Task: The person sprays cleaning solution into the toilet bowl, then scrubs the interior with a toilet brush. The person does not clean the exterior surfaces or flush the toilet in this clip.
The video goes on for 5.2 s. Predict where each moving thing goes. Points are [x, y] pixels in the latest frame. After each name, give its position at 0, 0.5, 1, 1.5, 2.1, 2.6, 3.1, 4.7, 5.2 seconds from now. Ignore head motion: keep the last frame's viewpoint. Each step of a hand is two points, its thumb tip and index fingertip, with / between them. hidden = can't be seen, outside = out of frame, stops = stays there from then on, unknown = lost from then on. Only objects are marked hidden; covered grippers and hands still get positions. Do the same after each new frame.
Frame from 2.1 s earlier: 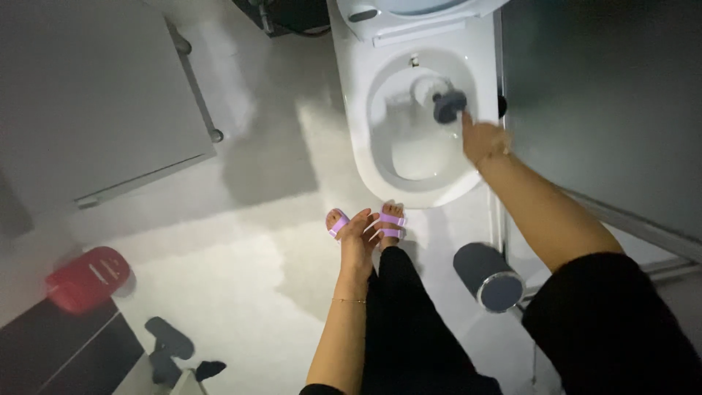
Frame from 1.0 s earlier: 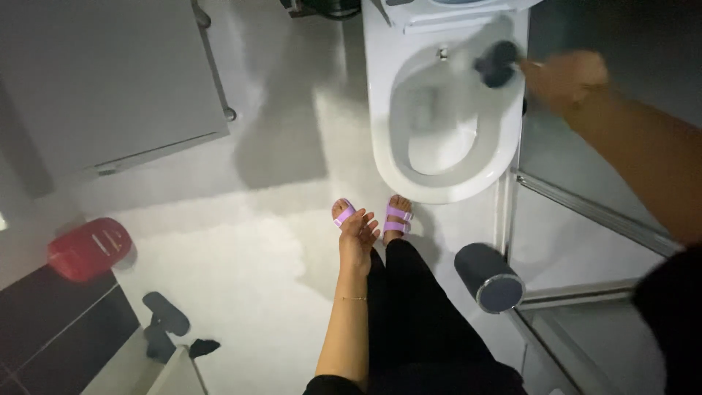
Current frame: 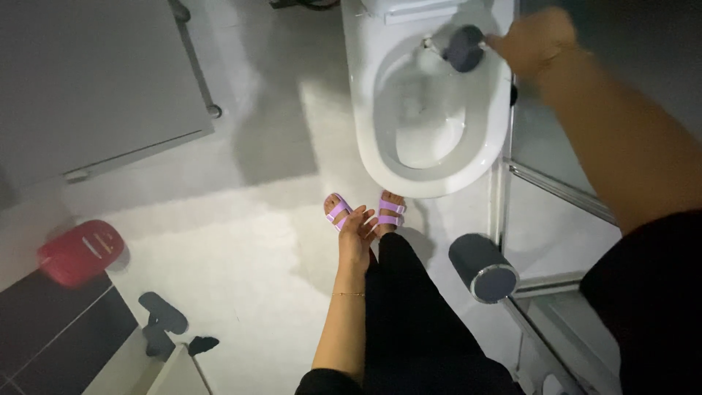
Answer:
toilet brush with dark gray guard: [465, 48] [506, 97] [503, 153] [437, 65] [426, 86] [410, 84] [436, 88] [488, 70] [448, 86]
left hand: [356, 215]/[365, 208] [361, 216]/[369, 206] [357, 217]/[361, 210] [351, 214]/[355, 208] [354, 217]/[358, 210] [351, 225]/[354, 218] [351, 228]/[354, 222] [347, 226]/[351, 219] [338, 234]/[341, 225]
right hand: [513, 57]/[523, 54] [537, 139]/[535, 125] [529, 181]/[523, 161] [452, 92]/[461, 103] [429, 123]/[420, 114] [408, 109]/[405, 99] [435, 128]/[437, 116] [524, 108]/[535, 103] [447, 113]/[442, 115]

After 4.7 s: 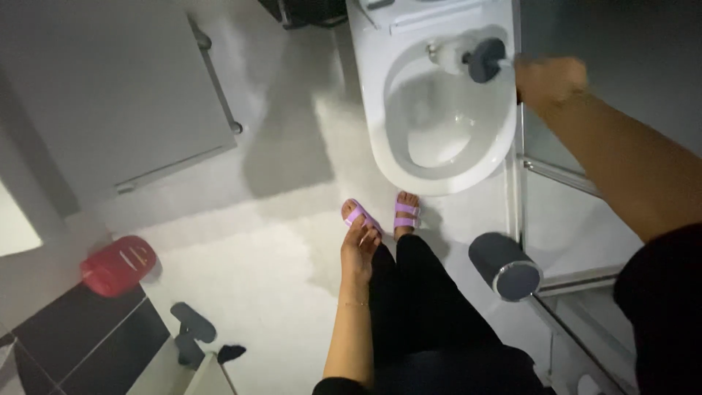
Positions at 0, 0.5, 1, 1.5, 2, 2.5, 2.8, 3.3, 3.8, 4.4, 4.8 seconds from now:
toilet brush with dark gray guard: [487, 60] [449, 81] [447, 88] [468, 142] [447, 152] [449, 162] [454, 99] [400, 139] [416, 165] [444, 88] [442, 83]
left hand: [358, 227]/[361, 219] [349, 235]/[351, 226] [365, 223]/[369, 216] [364, 172]/[368, 167] [375, 175]/[377, 168] [380, 180]/[382, 173] [384, 180]/[385, 174] [374, 182]/[375, 177] [386, 180]/[387, 175] [402, 180]/[401, 173] [383, 186]/[372, 188]
right hand: [528, 95]/[539, 88] [451, 107]/[446, 110] [448, 117]/[441, 120] [491, 164]/[495, 166] [465, 177]/[468, 176] [480, 179]/[485, 185] [479, 129]/[479, 129] [412, 178]/[414, 184] [439, 186]/[442, 190] [473, 121]/[467, 120] [463, 97]/[461, 103]

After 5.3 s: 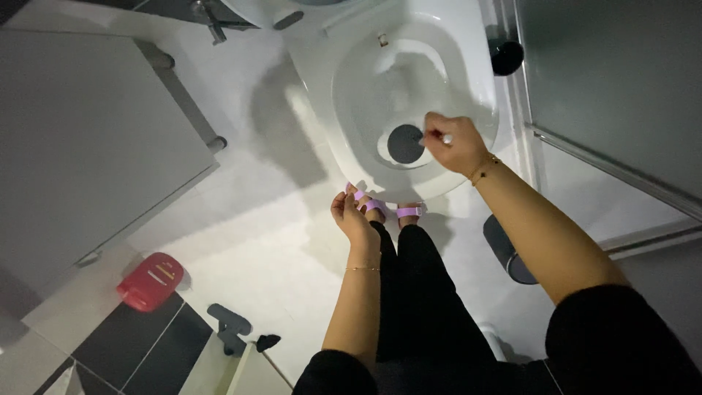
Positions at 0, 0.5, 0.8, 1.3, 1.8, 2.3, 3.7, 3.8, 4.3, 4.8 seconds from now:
toilet brush with dark gray guard: [406, 144] [391, 142] [440, 147] [410, 162] [392, 155] [383, 135] [421, 146] [453, 120] [437, 85] [458, 122]
left hand: [351, 191]/[343, 193] [352, 185]/[349, 184] [347, 186]/[347, 184] [338, 196]/[339, 194] [351, 201]/[354, 202] [356, 211]/[356, 212] [327, 211]/[328, 209] stops
right hand: [424, 131]/[427, 136] [425, 133]/[426, 139] [479, 133]/[485, 135] [444, 187]/[444, 181] [411, 194]/[417, 179] [405, 173]/[406, 177] [455, 160]/[462, 165] [483, 136]/[493, 141] [468, 106]/[477, 102] [484, 153]/[492, 159]

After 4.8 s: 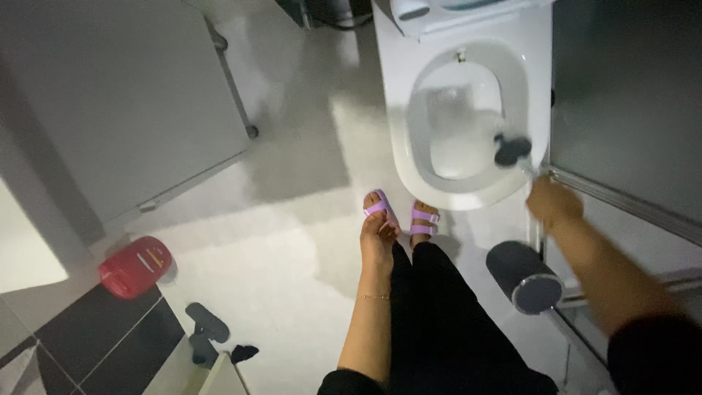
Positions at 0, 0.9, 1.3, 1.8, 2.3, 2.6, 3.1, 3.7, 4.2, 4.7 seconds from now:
toilet brush with dark gray guard: [512, 151] [478, 111] [459, 100] [479, 77] [526, 68] [514, 124] [500, 176] [428, 114] [431, 113] [445, 86]
left hand: [378, 213]/[381, 211] [374, 220]/[375, 219] [376, 215]/[377, 213] [379, 218]/[385, 216] [384, 220]/[390, 217] [390, 222]/[394, 218] [376, 223]/[382, 222] [377, 228]/[378, 228] stops
right hand: [535, 184]/[539, 191] [471, 166]/[464, 172] [451, 158]/[462, 161] [504, 105]/[501, 112] [587, 114]/[596, 92] [558, 153]/[570, 154] [536, 209]/[541, 206] [451, 155]/[456, 159] [468, 143]/[478, 149] [468, 128]/[480, 138]

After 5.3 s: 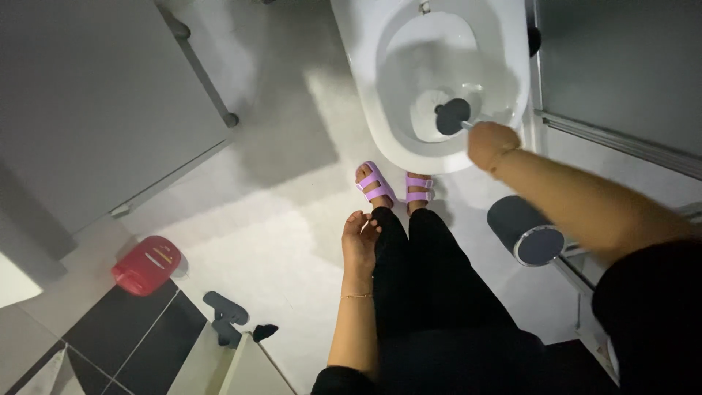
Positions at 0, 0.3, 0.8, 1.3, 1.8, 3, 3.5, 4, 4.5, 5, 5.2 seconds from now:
toilet brush with dark gray guard: [452, 116] [416, 87] [421, 89] [433, 79] [481, 106] [460, 80] [472, 112] [465, 40] [512, 23] [507, 128] [433, 136]
right hand: [478, 142]/[482, 146] [423, 103]/[426, 106] [434, 131]/[426, 132] [433, 113]/[424, 110] [504, 134]/[510, 140] [470, 114]/[467, 124] [477, 130]/[472, 143] [481, 67]/[475, 81] [558, 47]/[578, 58] [548, 156]/[555, 156] [463, 168]/[470, 174]

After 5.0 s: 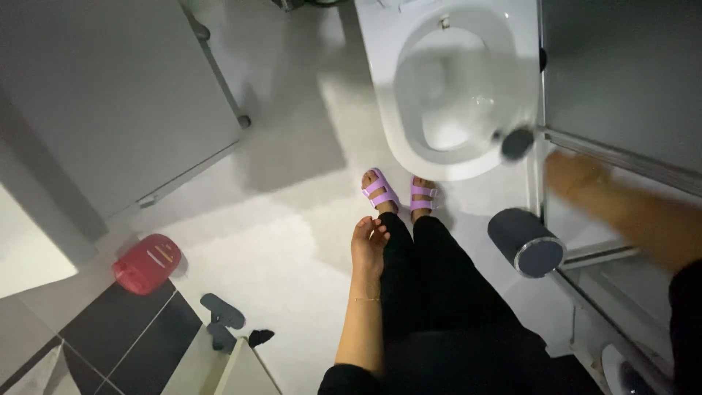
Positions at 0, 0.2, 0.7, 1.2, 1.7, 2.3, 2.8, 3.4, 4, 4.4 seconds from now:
toilet brush with dark gray guard: [517, 144] [445, 148] [422, 125] [423, 118] [413, 120] [483, 109] [469, 158] [557, 94] [523, 85] [516, 85]
left hand: [367, 221]/[370, 217] [372, 221]/[373, 220] [378, 222]/[377, 220] [377, 221]/[376, 220] [378, 213]/[375, 211] [372, 209]/[371, 207] [370, 201]/[369, 197] [438, 180]/[433, 178] [449, 179]/[446, 179] [450, 181]/[448, 182]
right hand: [556, 172]/[563, 172] [472, 180]/[478, 186] [446, 161]/[447, 158] [438, 142]/[446, 154] [436, 165]/[439, 161] [497, 145]/[501, 147] [485, 190]/[488, 199] [565, 132]/[561, 138] [530, 107]/[530, 110] [527, 99]/[528, 102]

